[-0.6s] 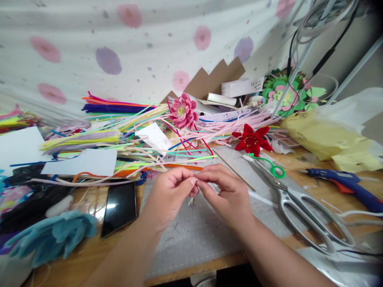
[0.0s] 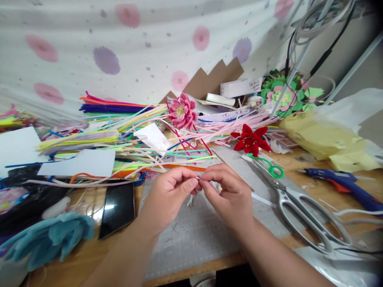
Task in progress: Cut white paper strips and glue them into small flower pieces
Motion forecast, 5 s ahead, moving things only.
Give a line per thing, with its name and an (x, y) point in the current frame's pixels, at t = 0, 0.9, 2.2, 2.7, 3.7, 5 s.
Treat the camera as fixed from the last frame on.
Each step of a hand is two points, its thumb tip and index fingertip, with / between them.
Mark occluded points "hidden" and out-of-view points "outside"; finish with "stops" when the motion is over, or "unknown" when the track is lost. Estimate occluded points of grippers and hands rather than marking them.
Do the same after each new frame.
thin white thread: (198, 180) (217, 171) (194, 224) outside outside hidden
left hand: (196, 180)/(200, 181) (195, 182)/(194, 186) (132, 235)/(136, 237) outside outside (202, 261)/(207, 268)
right hand: (204, 180)/(201, 182) (243, 157)/(245, 153) (245, 222)/(241, 221) outside outside (269, 215)/(261, 212)

